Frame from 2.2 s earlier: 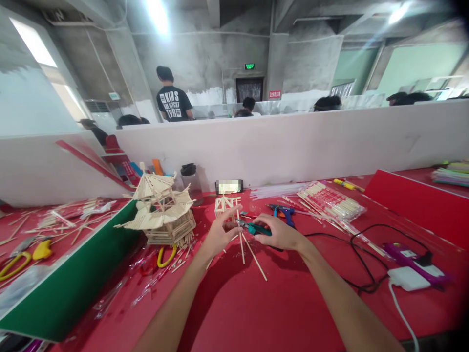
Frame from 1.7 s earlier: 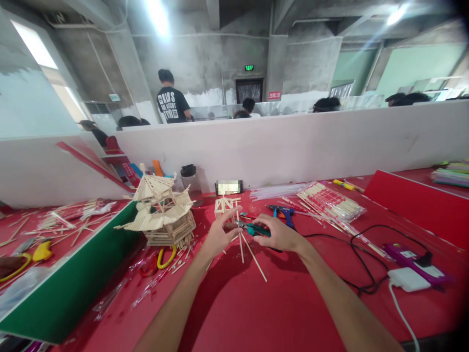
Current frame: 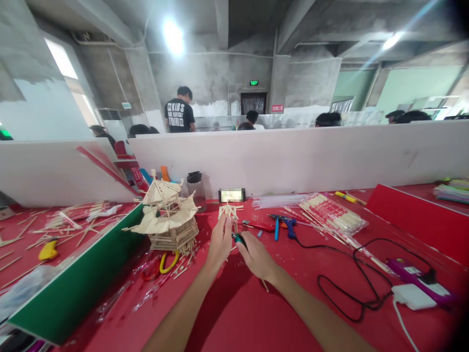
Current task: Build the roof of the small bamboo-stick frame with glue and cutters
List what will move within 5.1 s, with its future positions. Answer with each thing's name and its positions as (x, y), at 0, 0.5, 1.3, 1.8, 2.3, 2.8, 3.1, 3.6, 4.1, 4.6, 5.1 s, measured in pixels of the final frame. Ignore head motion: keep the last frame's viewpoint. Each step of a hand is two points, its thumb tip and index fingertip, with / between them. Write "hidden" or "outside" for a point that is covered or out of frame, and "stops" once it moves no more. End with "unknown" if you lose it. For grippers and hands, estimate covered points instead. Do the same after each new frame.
teal-handled cutters: (239, 239) (239, 241) (245, 239) (246, 239) (253, 238) (272, 262) stops
short bamboo stick: hidden hidden hidden hidden hidden hidden (245, 221) (249, 221) (246, 222) (241, 218) (235, 213)
long bamboo stick: (228, 254) (230, 253) (232, 251) (234, 250) (232, 250) (239, 257) (244, 261) (203, 270) hidden hidden hidden
left hand: (231, 219)/(237, 224) (231, 219)/(236, 227) (238, 239)/(241, 218) (239, 239)/(243, 219) (237, 235)/(240, 217) (245, 239)/(247, 220) (252, 244)/(254, 223) (216, 248)/(224, 243) (222, 227)/(226, 226) (222, 223)/(218, 209) (224, 227)/(220, 211)
right hand: (238, 243)/(237, 242) (238, 245)/(237, 243) (243, 240)/(245, 244) (245, 240)/(246, 244) (253, 242)/(254, 243) (255, 240)/(255, 236) (248, 233)/(253, 227) (251, 230)/(249, 227) (251, 230)/(249, 229) (245, 222)/(244, 226) (236, 217)/(236, 218)

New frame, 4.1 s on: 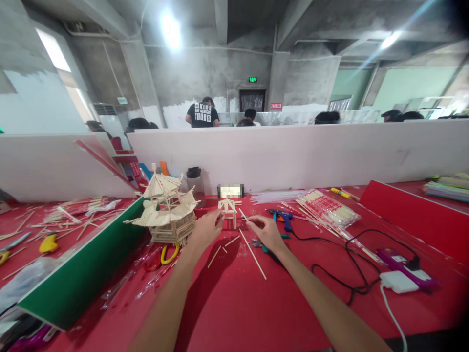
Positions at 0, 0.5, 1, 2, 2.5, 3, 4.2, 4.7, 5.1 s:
blue hot glue gun: (285, 217) (285, 217) (285, 217) (285, 217) (285, 217) (285, 217) (285, 216) (287, 199) (271, 199)
short bamboo stick: (244, 215) (240, 211) (233, 207) (236, 205) (228, 220) (232, 221) (217, 211) (212, 207) (216, 211)
left hand: (221, 220)/(224, 219) (221, 216)/(217, 203) (223, 220)/(219, 205) (220, 215)/(218, 204) (228, 214)/(227, 212) (233, 218)/(233, 221) (222, 211)/(222, 214) (216, 209)/(216, 212) (220, 211)/(220, 214)
right hand: (249, 222)/(247, 221) (244, 215)/(243, 218) (235, 210)/(235, 211) (240, 210)/(240, 212) (231, 225)/(233, 226) (240, 224)/(243, 229) (283, 219)/(291, 224) (287, 204)/(285, 208) (269, 206)/(271, 214)

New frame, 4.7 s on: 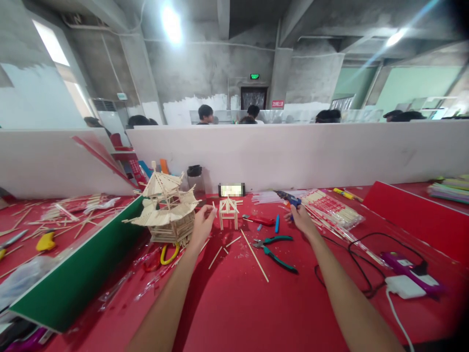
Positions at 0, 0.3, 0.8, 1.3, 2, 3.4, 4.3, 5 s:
blue hot glue gun: (290, 199) (274, 199) (250, 207) (249, 207) (253, 210) (259, 215) (268, 206) (288, 208)
right hand: (290, 205)/(288, 208) (273, 207)/(274, 215) (248, 211)/(247, 212) (245, 210)/(245, 210) (251, 214)/(252, 216) (257, 217)/(258, 221) (265, 218)/(269, 220) (288, 218)/(293, 221)

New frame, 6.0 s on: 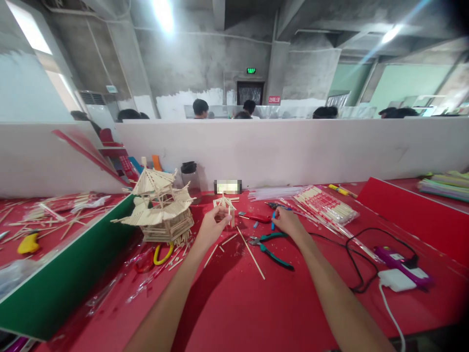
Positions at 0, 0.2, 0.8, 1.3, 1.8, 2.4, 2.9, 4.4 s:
slim light-blue craft knife: (273, 220) (272, 219) (272, 218) (270, 219) (267, 220) (263, 220) (261, 219) hidden
short bamboo stick: (229, 211) (231, 217) (246, 215) (255, 213) (259, 217) (253, 218) (250, 215) (227, 206)
left hand: (232, 217)/(229, 215) (235, 222)/(233, 222) (257, 224)/(256, 223) (259, 225)/(258, 226) (261, 220)/(258, 221) (258, 223)/(252, 223) (255, 220)/(250, 221) (227, 207)/(227, 208)
right hand: (274, 219)/(276, 216) (273, 223)/(274, 215) (282, 216)/(277, 215) (280, 217)/(275, 216) (275, 218)/(270, 217) (271, 217)/(268, 217) (268, 217)/(265, 217) (232, 213)/(229, 212)

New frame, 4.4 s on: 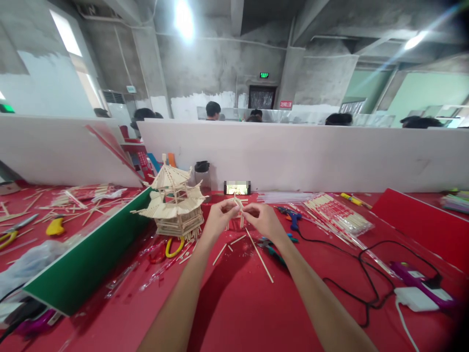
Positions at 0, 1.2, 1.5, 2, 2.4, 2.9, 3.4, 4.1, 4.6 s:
left hand: (240, 206)/(239, 208) (235, 212)/(230, 199) (233, 217)/(229, 199) stops
right hand: (244, 213)/(242, 212) (243, 207)/(241, 207) (241, 205)/(241, 207) (245, 202)/(245, 201) (239, 206)/(240, 202) (240, 205)/(240, 202) (243, 205)/(243, 202) (243, 204)/(241, 205) (241, 205)/(240, 206)

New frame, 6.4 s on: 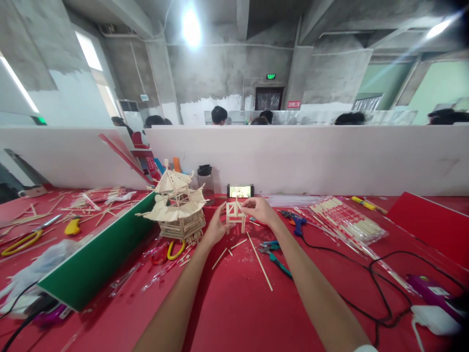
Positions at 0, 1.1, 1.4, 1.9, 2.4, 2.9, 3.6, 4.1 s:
left hand: (236, 223)/(227, 202) (235, 226)/(227, 204) (235, 227)/(228, 207) (236, 227)/(230, 208) (235, 224)/(235, 220) stops
right hand: (241, 209)/(242, 209) (243, 207)/(244, 208) (261, 205)/(261, 207) (247, 221)/(246, 211) (243, 229)/(244, 226) stops

